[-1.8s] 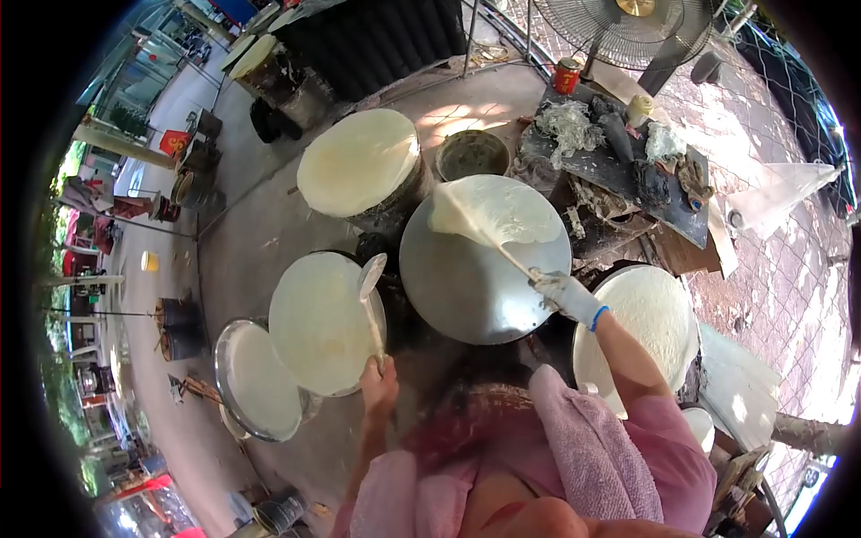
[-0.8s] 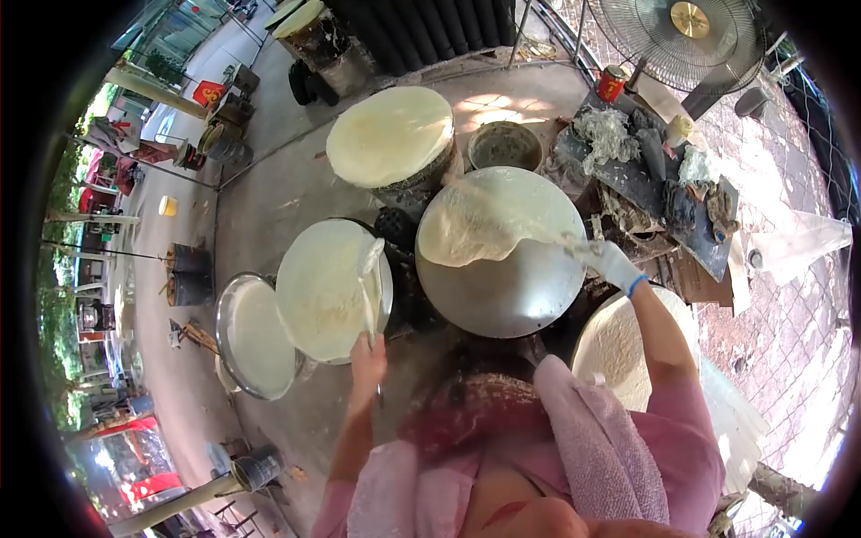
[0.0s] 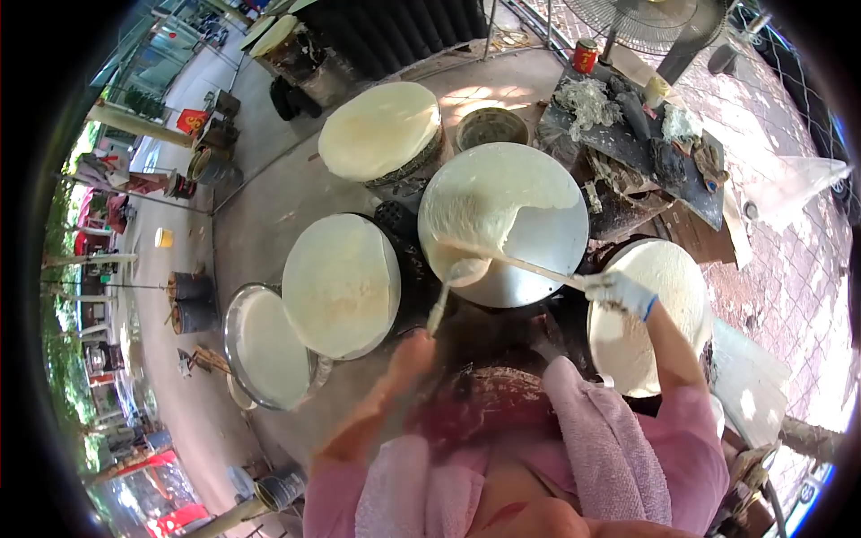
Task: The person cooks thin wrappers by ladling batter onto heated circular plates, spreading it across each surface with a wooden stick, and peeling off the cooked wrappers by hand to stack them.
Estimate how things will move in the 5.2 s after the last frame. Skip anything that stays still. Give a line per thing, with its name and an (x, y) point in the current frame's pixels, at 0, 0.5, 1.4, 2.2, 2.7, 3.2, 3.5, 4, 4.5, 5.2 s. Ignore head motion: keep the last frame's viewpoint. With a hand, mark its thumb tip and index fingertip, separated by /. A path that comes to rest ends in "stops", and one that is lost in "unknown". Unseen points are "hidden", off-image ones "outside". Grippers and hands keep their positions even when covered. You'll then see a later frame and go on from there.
metal ladle: (439, 309) (344, 286) (377, 323) (416, 316) (470, 263) (487, 248) (470, 261) (467, 262) (618, 352) (617, 243)
long flat wooden stick: (522, 265) (431, 256) (509, 312) (538, 205) (579, 258) (522, 298) (481, 296) (623, 360) (738, 324) (787, 402)
thin round wrapper: (648, 316) (648, 316) (648, 316) (648, 316) (648, 316) (648, 316) (648, 316) (648, 316) (649, 321) (706, 390)
left hand: (430, 339)/(422, 340) (350, 326)/(347, 329) (389, 366)/(388, 368) (423, 358)/(424, 363) (473, 282)/(471, 292) (495, 256)/(489, 265) (478, 265)/(480, 273) (435, 265)/(459, 286) (583, 351)/(610, 382) (599, 244)/(608, 270)
right hand: (587, 295)/(579, 283) (429, 291)/(437, 296) (523, 345)/(536, 347) (551, 245)/(563, 231) (580, 317)/(576, 308) (515, 341)/(514, 331) (473, 334)/(476, 323) (582, 394)/(594, 383) (699, 370)/(721, 363) (717, 453)/(733, 445)

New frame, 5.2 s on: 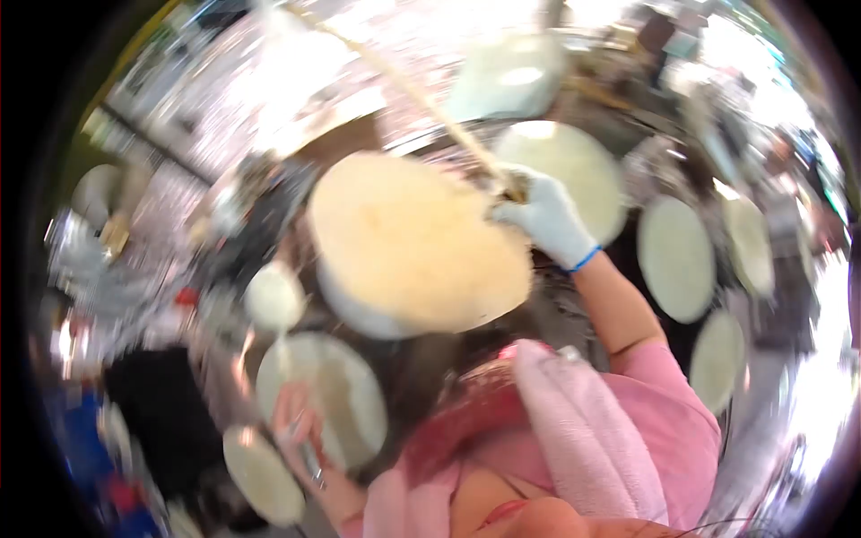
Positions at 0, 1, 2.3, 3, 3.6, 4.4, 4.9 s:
metal ladle: (285, 366) (456, 227) (369, 243) (330, 332) (331, 364) (345, 381) (343, 373)
long flat wooden stick: (420, 100) (768, 210) (444, 232) (421, 248) (412, 217) (390, 203) (385, 250)
thin round wrapper: (414, 242) (778, 234) (745, 237) stops
left hand: (288, 383)/(308, 373) (510, 258)/(502, 252) (377, 266)/(363, 263) (348, 357)/(349, 361) (358, 385)/(362, 394) (375, 389)/(383, 394) (368, 383)/(372, 391)
right hand: (492, 212)/(489, 174) (781, 232)/(780, 220) (471, 282)/(475, 271) (445, 278)/(448, 285) (461, 238)/(460, 240) (443, 200)/(439, 199) (437, 219)/(437, 221)

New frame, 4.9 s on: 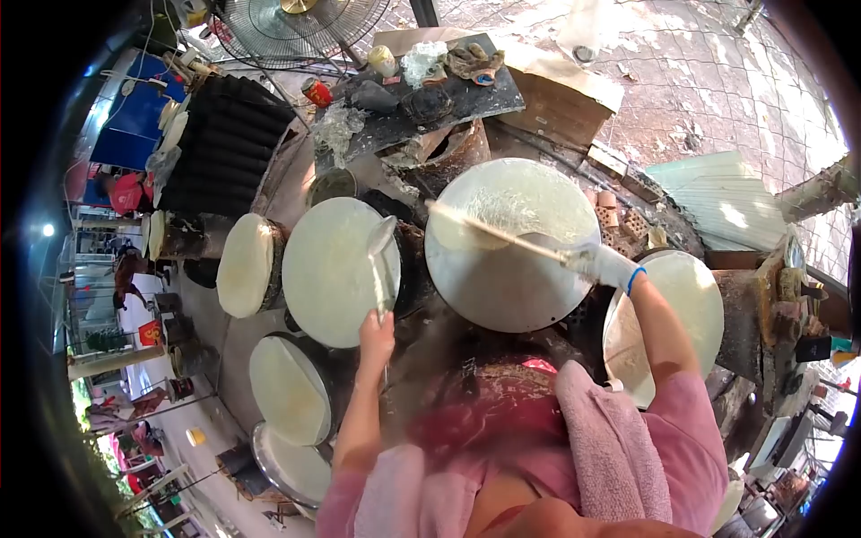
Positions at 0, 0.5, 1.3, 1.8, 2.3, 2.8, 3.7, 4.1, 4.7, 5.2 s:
metal ladle: (378, 285) (415, 296) (338, 322) (346, 342) (385, 359) (390, 353) (465, 301) (492, 277) (427, 281) (479, 326)
long flat wooden stick: (509, 238) (507, 265) (470, 278) (526, 287) (539, 286) (581, 217) (570, 294) (519, 331) (547, 317) (558, 439)
left hand: (387, 313)/(384, 320) (409, 326)/(399, 325) (340, 356)/(340, 360) (355, 373)/(354, 380) (396, 393)/(396, 393) (398, 387)/(395, 389) (465, 328)/(460, 333) (497, 286)/(489, 294) (404, 280)/(413, 292) (460, 319)/(467, 340)
right hand: (569, 265)/(568, 264) (570, 296)/(569, 298) (456, 318)/(458, 323) (515, 341)/(516, 350) (548, 345)/(550, 348) (586, 252)/(601, 238) (574, 356)/(572, 346) (511, 379)/(520, 366) (523, 370)/(526, 357) (513, 477)/(534, 471)

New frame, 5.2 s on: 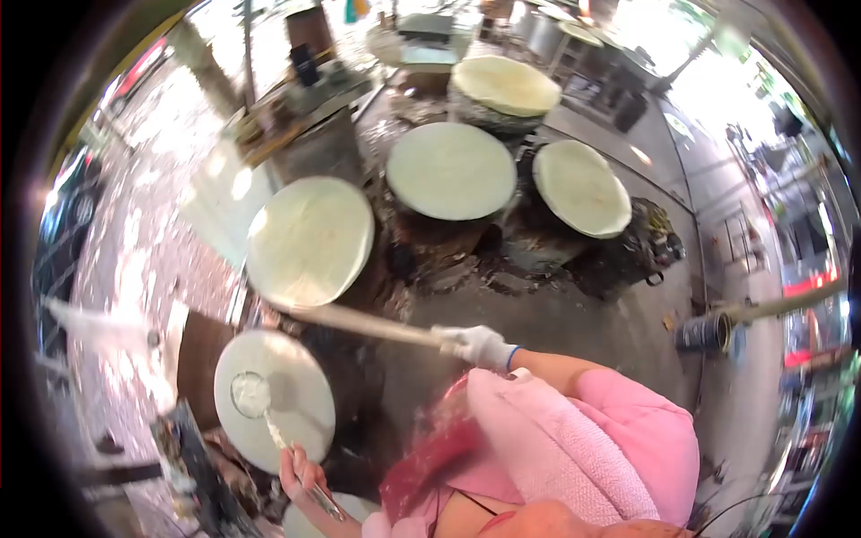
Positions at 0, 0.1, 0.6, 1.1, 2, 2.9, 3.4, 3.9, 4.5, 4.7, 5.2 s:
metal ladle: (277, 438) (295, 410) (480, 200) (507, 145) (441, 188) (604, 411) (625, 511) (622, 487) (715, 493) (699, 518) (667, 424)
long flat wooden stick: (383, 327) (454, 252) (644, 210) (634, 143) (501, 62) (502, 119) (593, 452) (621, 460) (661, 445) (637, 423) (623, 310)
thin round wrapper: (581, 188) (581, 188) (581, 188) (590, 180) (521, 54) (501, 85) stops
left hand: (277, 453)/(292, 445) (291, 427)/(310, 419) (464, 216)/(493, 214) (495, 153)/(515, 157) (444, 201)/(459, 198) (621, 417)/(627, 401) (635, 497)/(634, 497) (626, 482)/(629, 474) (718, 488)/(716, 482) (699, 523)/(696, 518) (670, 430)/(676, 421)
right hand: (445, 353)/(438, 331) (493, 306)/(501, 282) (629, 224)/(641, 227) (633, 179)/(640, 175) (523, 59)/(515, 47) (549, 135)/(537, 120) (629, 399)/(612, 406) (645, 425)/(626, 431) (681, 387)/(669, 399) (667, 378)/(652, 381) (660, 318)/(649, 309)

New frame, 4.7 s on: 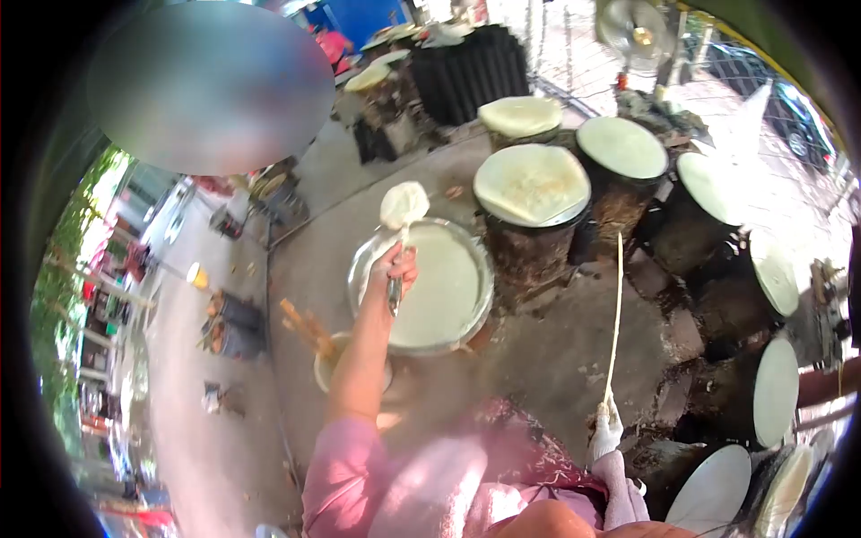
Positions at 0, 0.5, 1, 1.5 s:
metal ladle: (401, 249) (634, 319) (725, 521) (722, 518)
long flat wooden stick: (616, 325) (675, 421) outside outside
left hand: (396, 240)/(411, 247) (622, 318)/(616, 336) (724, 519)/(712, 525) (713, 520)/(715, 515)
right hand: (601, 405)/(609, 391) (625, 466)/(636, 464) outside outside

